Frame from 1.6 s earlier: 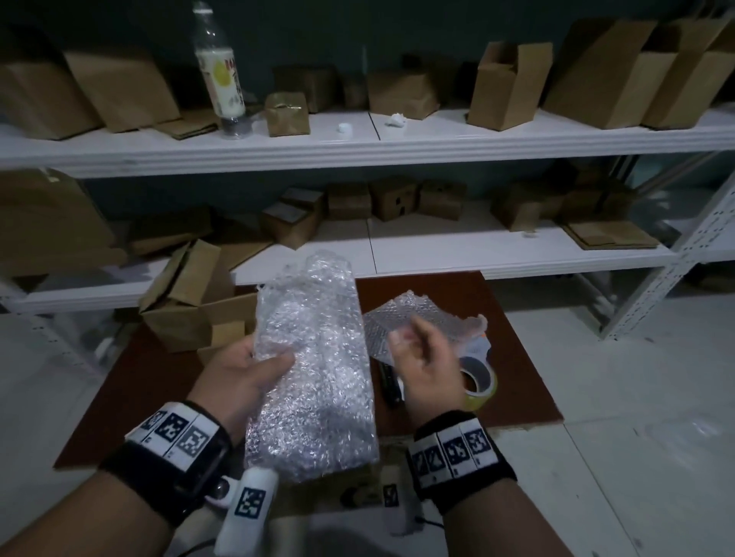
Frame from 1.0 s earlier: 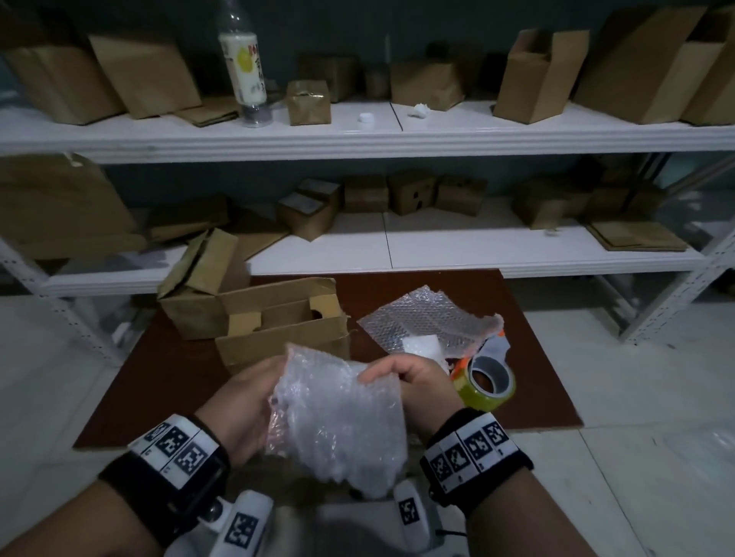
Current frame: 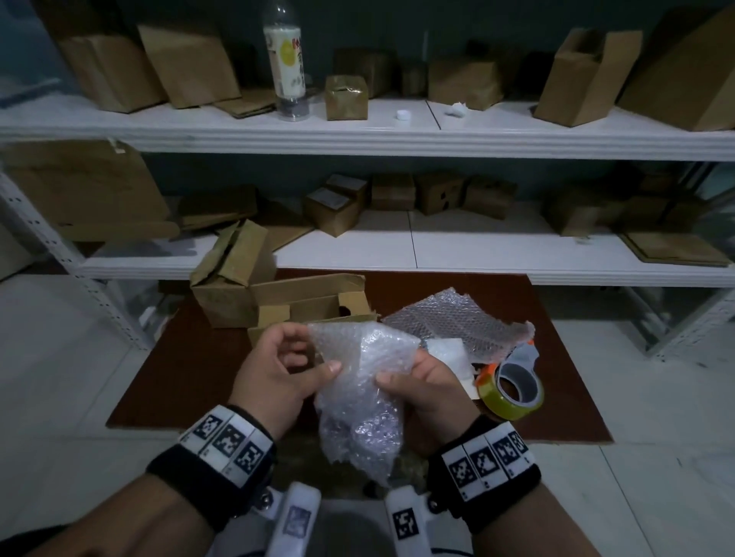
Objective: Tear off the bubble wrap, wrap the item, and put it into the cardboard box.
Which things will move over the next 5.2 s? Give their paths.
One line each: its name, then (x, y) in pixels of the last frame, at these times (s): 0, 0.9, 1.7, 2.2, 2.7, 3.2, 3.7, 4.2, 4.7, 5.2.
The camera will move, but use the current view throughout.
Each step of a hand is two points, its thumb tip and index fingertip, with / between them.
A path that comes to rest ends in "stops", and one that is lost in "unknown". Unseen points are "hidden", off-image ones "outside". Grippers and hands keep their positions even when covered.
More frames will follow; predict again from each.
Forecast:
clear bubble wrap sheet: (362, 393) (286, 248) (341, 314) (338, 307) (340, 313) (338, 310) (340, 314) (351, 305) stops
small rectangular cardboard box: (310, 307) (310, 307) (337, 321) (329, 320) (330, 322) (324, 326) (325, 331) (336, 326) (322, 317) (322, 317)
left hand: (344, 369)/(313, 335) (271, 227)/(252, 217) (338, 322)/(339, 326) (319, 318)/(332, 331) (321, 337)/(331, 342) (317, 315)/(323, 318) (322, 325)/(333, 338) (340, 266)/(346, 273) (415, 391)/(427, 387) (450, 394)/(461, 365)
right hand: (373, 383)/(360, 349) (369, 337)/(402, 298) (357, 330)/(367, 313) (364, 327)/(364, 329) (363, 328)/(364, 326) (366, 328)/(366, 329) (366, 329)/(366, 332) (396, 320)/(403, 294) (504, 341)/(497, 344) (522, 354)/(515, 357)

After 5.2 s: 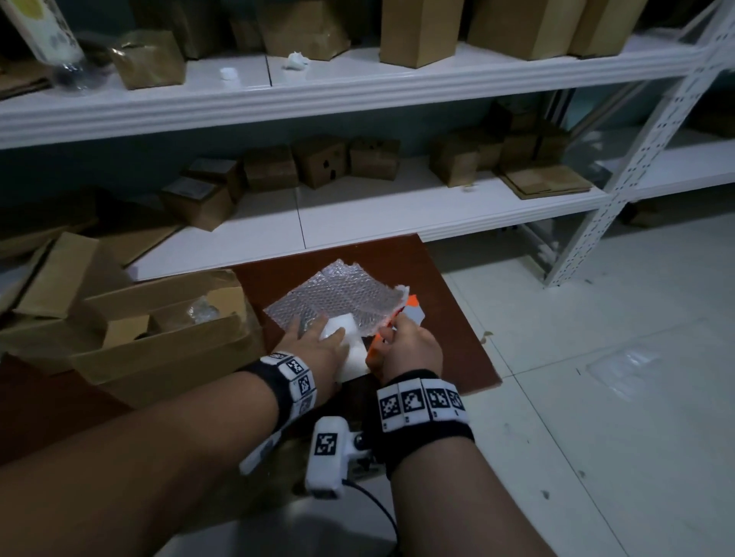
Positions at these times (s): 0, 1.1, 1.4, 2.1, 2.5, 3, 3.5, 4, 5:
clear bubble wrap sheet: (338, 297) (237, 349) (185, 393) (187, 427) (170, 398) (90, 394) (153, 302) (201, 321) (184, 320)
left hand: (336, 381)/(348, 345) (164, 404)/(135, 340) (144, 394)/(154, 360) (121, 398)/(125, 385) (97, 393)/(44, 362) (62, 372)/(53, 356) (142, 289)/(119, 282) (141, 348)/(155, 346) (136, 355)/(152, 355)
right hand: (392, 323)/(382, 330) (204, 387)/(194, 359) (178, 425)/(178, 395) (210, 373)/(204, 387) (193, 409)/(212, 369) (145, 411)/(151, 390) (186, 348)/(210, 305) (207, 332)/(213, 326) (207, 332)/(214, 319)

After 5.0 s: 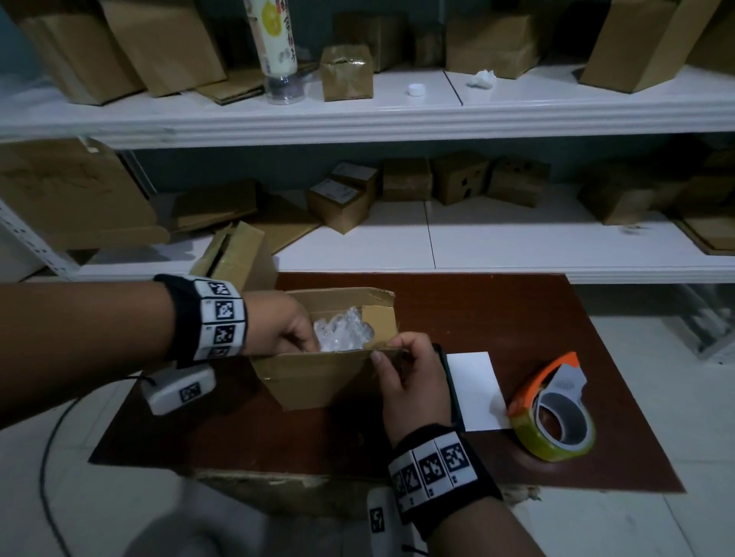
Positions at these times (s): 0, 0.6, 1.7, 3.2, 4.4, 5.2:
clear bubble wrap sheet: (341, 331) (348, 329) (357, 330) (346, 321) stops
small rectangular cardboard box: (327, 361) (332, 357) (332, 355) (348, 343) (357, 347) (348, 370)
left hand: (303, 359)/(312, 361) (309, 356)/(312, 351) (331, 372)/(339, 363) (338, 333)/(313, 254) (344, 390)/(345, 305) (342, 389)/(336, 292)
right hand: (373, 354)/(386, 345) (373, 353)/(384, 350) (371, 349)/(378, 344) (386, 363)/(399, 314) (359, 375)/(392, 330) (470, 347)/(487, 333)

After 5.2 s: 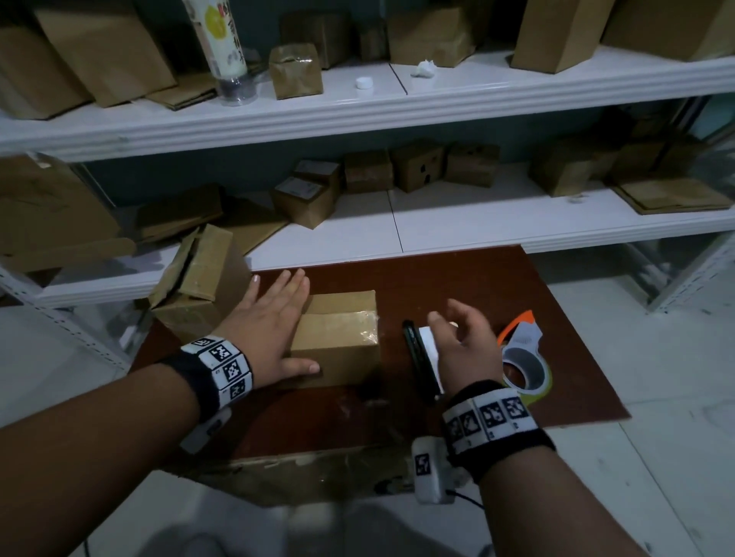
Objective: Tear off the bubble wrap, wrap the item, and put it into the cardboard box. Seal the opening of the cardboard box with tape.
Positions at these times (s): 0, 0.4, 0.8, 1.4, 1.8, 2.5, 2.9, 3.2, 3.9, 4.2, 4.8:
orange tape dispenser with tape roll: (523, 359) (524, 337) (525, 357) (511, 318) (384, 373) outside hidden outside hidden hidden hidden
left hand: (322, 365)/(307, 277) (328, 361)/(294, 282) (283, 380)/(247, 318) (215, 425)/(197, 387) (162, 423)/(196, 416) outside/(104, 403) outside outside outside outside outside
right hand: (433, 311)/(448, 298) (489, 347)/(508, 345) (485, 369)/(508, 343) (540, 327)/(540, 307) (430, 306)/(407, 331) outside/(72, 523) unknown

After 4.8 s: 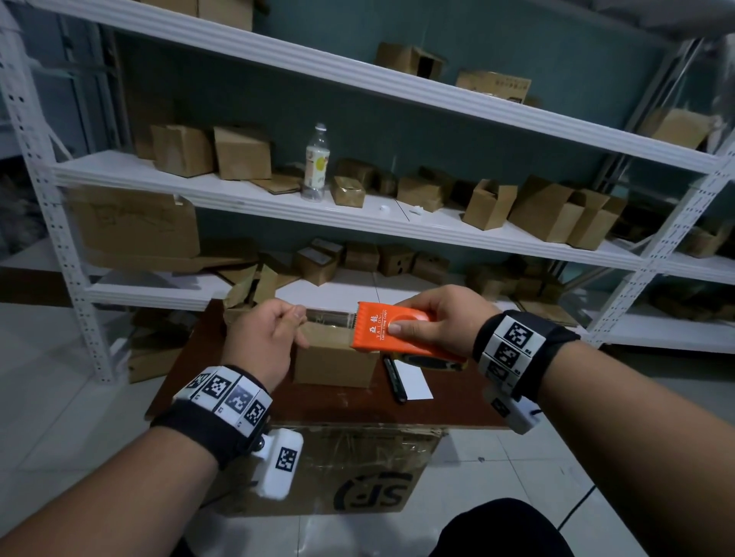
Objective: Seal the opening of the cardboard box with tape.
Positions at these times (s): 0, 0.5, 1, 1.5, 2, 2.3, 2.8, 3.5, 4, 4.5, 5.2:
orange tape dispenser with tape roll: (400, 334) (427, 342) (425, 358) (433, 360) (439, 364) (413, 366) (450, 356) (451, 378) (464, 394) stops
strip of clear tape: (328, 318) (331, 324) (332, 342) (338, 350) (340, 346) (361, 351) (371, 339) (377, 343) (364, 332) (351, 316) (347, 310)
left hand: (298, 304)/(305, 328) (273, 300)/(276, 330) (283, 311)/(277, 342) (286, 321)/(280, 353) (282, 318)/(278, 344) (352, 326)/(335, 335) (363, 304)/(347, 311) (373, 311)/(360, 325) (363, 308)/(350, 317) (320, 293)/(320, 296) (319, 301)/(313, 311)
right hand: (386, 323)/(392, 310) (411, 332)/(421, 317) (412, 349)/(416, 334) (423, 353)/(422, 331) (431, 357)/(432, 339) (404, 359)/(423, 355) (456, 355)/(461, 357) (442, 374)/(465, 367) (387, 323)/(370, 329) (380, 330)/(384, 331) (381, 314)/(383, 322)

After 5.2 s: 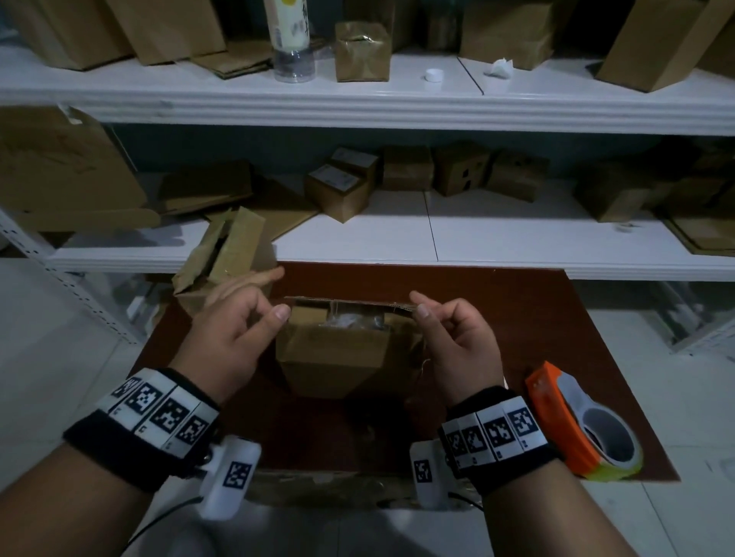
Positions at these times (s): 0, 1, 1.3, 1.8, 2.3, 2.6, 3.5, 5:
strip of clear tape: (348, 310) (347, 320) (344, 320) (343, 326) (343, 328) (358, 327) (378, 334) (355, 335)
left hand: (282, 306)/(275, 324) (295, 310)/(280, 328) (295, 311)/(287, 328) (292, 316)/(289, 322) (282, 329)/(290, 324) (321, 288)/(305, 270) (350, 311)/(329, 294) (276, 306)/(262, 292)
right hand: (421, 312)/(426, 328) (400, 314)/(411, 327) (395, 312)/(404, 326) (392, 314)/(402, 326) (392, 316)/(404, 328) (394, 316)/(404, 328) (439, 308)/(441, 298) (412, 320)/(406, 327)

